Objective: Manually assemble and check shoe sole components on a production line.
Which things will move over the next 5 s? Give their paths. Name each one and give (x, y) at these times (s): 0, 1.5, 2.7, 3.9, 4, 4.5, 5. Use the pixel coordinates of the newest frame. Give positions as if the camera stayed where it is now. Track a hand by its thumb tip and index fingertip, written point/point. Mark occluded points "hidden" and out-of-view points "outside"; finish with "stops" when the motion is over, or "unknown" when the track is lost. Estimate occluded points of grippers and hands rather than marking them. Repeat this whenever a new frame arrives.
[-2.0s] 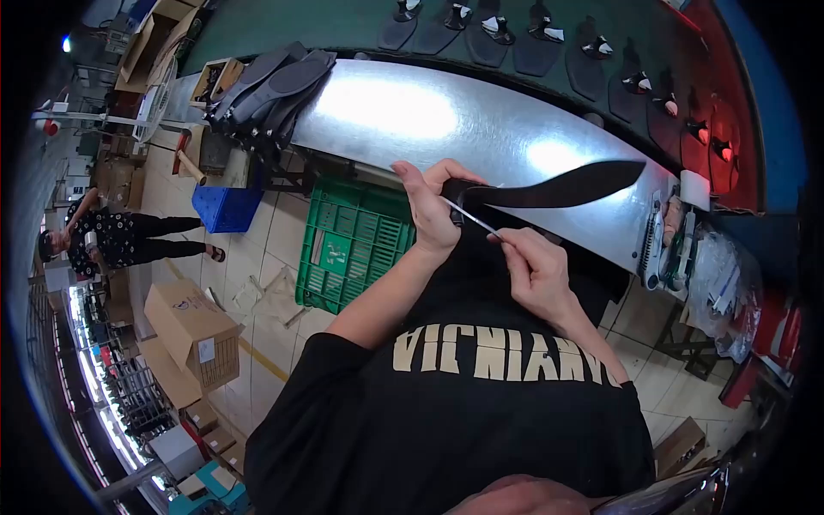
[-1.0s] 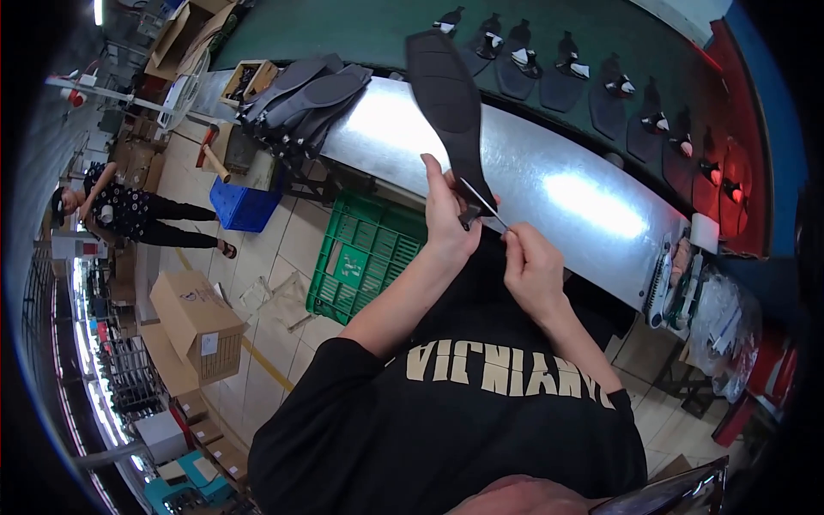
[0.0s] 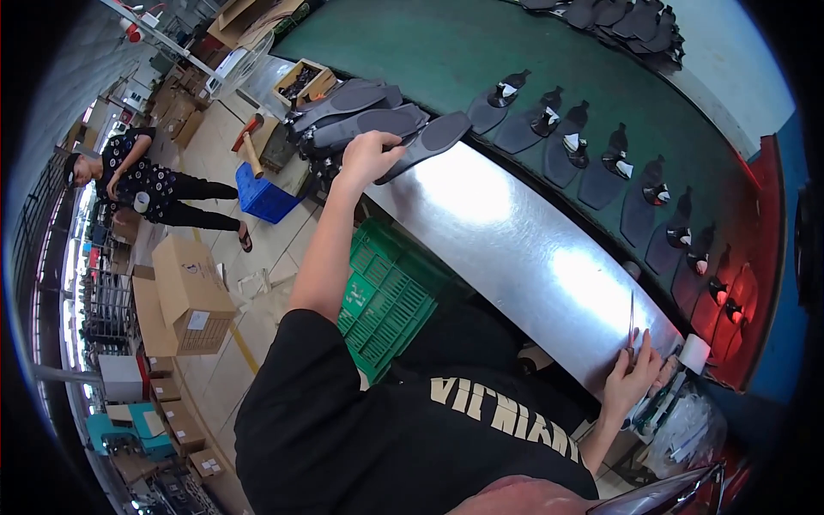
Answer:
black heeled shoe sole: (422, 145) (535, 267) (413, 155) stops
black heeled shoe sole: (494, 103) (494, 103) (508, 87) (556, 393) (554, 395) (551, 395) (558, 404)
left hand: (402, 151)/(395, 143) (494, 340)/(508, 294) (505, 100)/(492, 86) (509, 343)/(526, 321) (509, 345)/(525, 323) (507, 354)/(525, 327) (500, 356)/(525, 342)
right hand: (631, 352)/(643, 335) (521, 324)/(516, 323) (582, 279)/(578, 267) (530, 390)/(557, 357) (527, 392)/(551, 361) stops

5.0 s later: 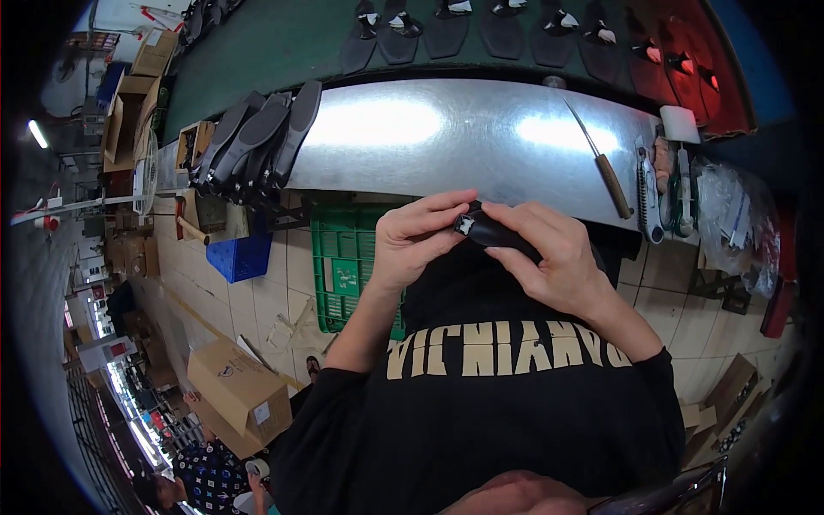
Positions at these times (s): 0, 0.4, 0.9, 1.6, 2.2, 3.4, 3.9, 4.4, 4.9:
thin metal tool with wooden handle: (600, 157) (600, 157) (600, 157) (600, 157) (600, 157) (498, 226) (492, 238) (489, 226) (481, 216)
black heeled shoe sole: (510, 237) (514, 229) (511, 233) (506, 234) (509, 241) (513, 134) (521, 161) (517, 197) (436, 106)
left hand: (455, 236)/(463, 205) (463, 233)/(477, 199) (461, 223)/(474, 190) (458, 218)/(474, 187) (474, 229)/(484, 220) (457, 166)/(474, 173) (418, 166)/(467, 179) (370, 210)/(460, 200) (401, 162)/(444, 166)
right hand: (501, 247)/(494, 206) (502, 239)/(499, 202) (496, 247)/(494, 228) (494, 258)/(495, 238) (501, 242)/(505, 223) (502, 237)/(499, 181) (492, 243)/(490, 195) (497, 233)/(493, 227) (487, 225)/(489, 227)

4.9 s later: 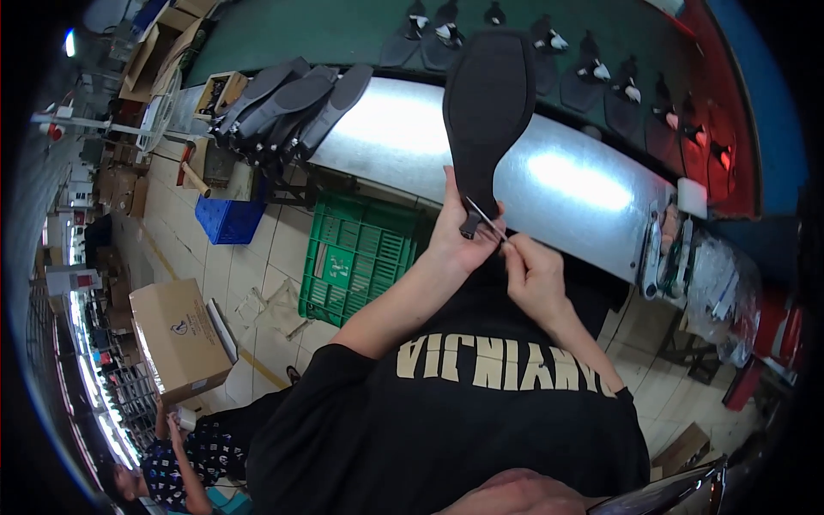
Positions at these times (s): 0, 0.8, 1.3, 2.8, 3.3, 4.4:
thin metal tool with wooden handle: (505, 239) (608, 190) (612, 200) (622, 207) stops
black heeled shoe sole: (485, 126) (319, 84) (326, 89) stops
black heeled shoe sole: (403, 40) (403, 40) (407, 20) (535, 252) (534, 256) (544, 266)
left hand: (440, 169)/(480, 184) (316, 86)/(305, 76) (409, 24)/(400, 15) (491, 235)/(503, 206) (494, 241)/(506, 211) (489, 249)/(521, 224)
right hand: (508, 249)/(510, 252) (612, 203)/(613, 184) (612, 216)/(619, 187) (542, 275)/(550, 232) (540, 279)/(546, 236) (537, 269)/(543, 234)

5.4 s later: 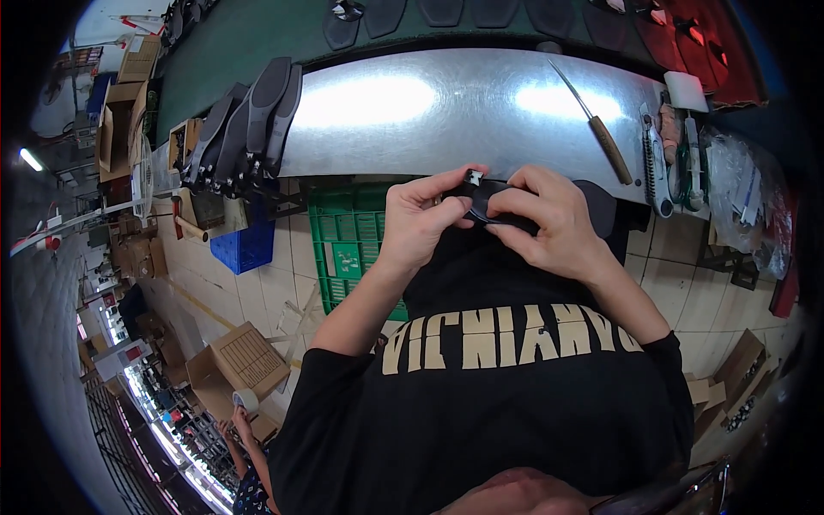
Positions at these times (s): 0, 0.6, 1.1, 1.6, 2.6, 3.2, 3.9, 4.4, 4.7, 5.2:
thin metal tool with wooden handle: (592, 120) (592, 120) (592, 120) (588, 116) (483, 216) (479, 211) (476, 208) (484, 202) (500, 183) (494, 200)
black heeled shoe sole: (528, 206) (533, 210) (530, 220) (464, 119) (531, 140) (520, 159) (378, 123) (398, 112) (405, 106) (364, 144)
left hand: (465, 202)/(474, 167) (459, 191)/(485, 184) (474, 214)/(482, 208) (403, 169)/(416, 151) (398, 160)/(456, 171) (343, 189)/(438, 171) (379, 153)/(442, 175) (381, 144)/(443, 125) (453, 160)/(458, 121) (481, 202)/(453, 141)
right hand: (500, 231)/(501, 213) (508, 217)/(514, 212) (504, 221)/(512, 214) (598, 115)/(601, 87) (493, 213)/(478, 187) (494, 220)/(482, 207) (486, 218)/(484, 209) (488, 212)/(472, 181) (505, 183)/(482, 154) (498, 199)/(478, 161)

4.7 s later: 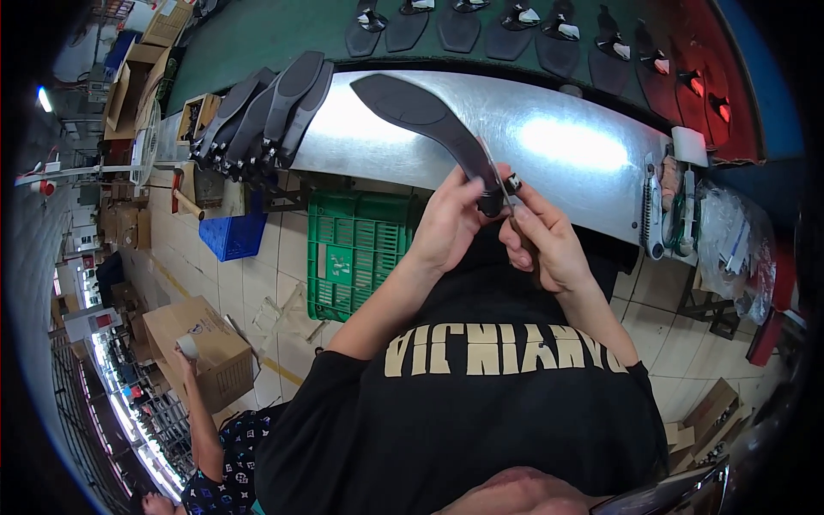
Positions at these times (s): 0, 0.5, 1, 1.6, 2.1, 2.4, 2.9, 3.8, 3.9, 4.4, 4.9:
thin metal tool with wooden handle: (510, 209) (503, 223) (527, 222) (586, 146) (614, 159) stops
black heeled shoe sole: (431, 122) (386, 152) (409, 126) (255, 115) stops
black heeled shoe sole: (364, 30) (364, 30) (364, 30) (364, 30) (359, 10) outside (506, 180) (524, 232) stops
left hand: (473, 180)/(481, 145) (492, 223)/(473, 163) (463, 206)/(464, 165) (203, 119)/(200, 118) (367, 20)/(346, 14) (366, 12)/(356, 5) (444, 173)/(452, 144) (471, 224)/(477, 186) (473, 224)/(478, 187) (472, 225)/(484, 193) (475, 229)/(502, 203)
right hand: (518, 209)/(498, 179) (509, 222)/(494, 185) (534, 190)/(508, 175) (589, 160)/(581, 140) (621, 170)/(623, 140) (582, 171)/(585, 143) (527, 211)/(558, 184) (525, 258)/(524, 212) (525, 257)/(523, 212) (527, 247)/(526, 202) (523, 243)/(523, 202)

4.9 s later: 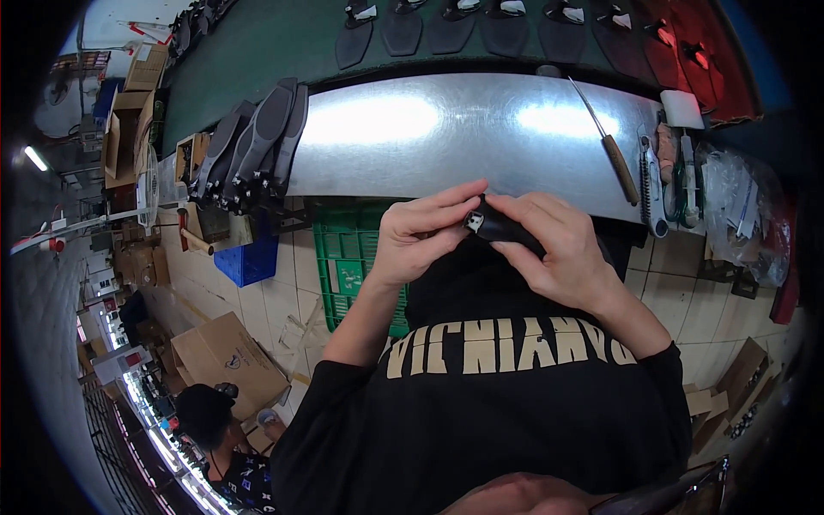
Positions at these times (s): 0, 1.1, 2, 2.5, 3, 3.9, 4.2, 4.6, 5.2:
thin metal tool with wooden handle: (605, 138) (605, 138) (605, 138) (605, 138) (602, 149) (507, 216) (510, 239) (486, 224) (486, 212)
black heeled shoe sole: (515, 232) (514, 227) (515, 234) (519, 238) (475, 135) (499, 161) (515, 179) (497, 193) (408, 141)
left hand: (459, 234)/(479, 206) (467, 217)/(479, 183) (477, 219)/(487, 213) (483, 229)/(484, 227) (419, 176)/(438, 168) (425, 173)/(456, 183) (403, 182)/(459, 190) (356, 209)/(450, 200) (395, 161)/(433, 171)
right hand: (507, 244)/(501, 202) (496, 247)/(501, 230) (502, 234)/(514, 228) (507, 238)/(508, 231) (605, 154)/(604, 135) (504, 226)/(488, 195) (503, 225)/(481, 198) (499, 232)/(489, 223) (495, 220)/(491, 212)

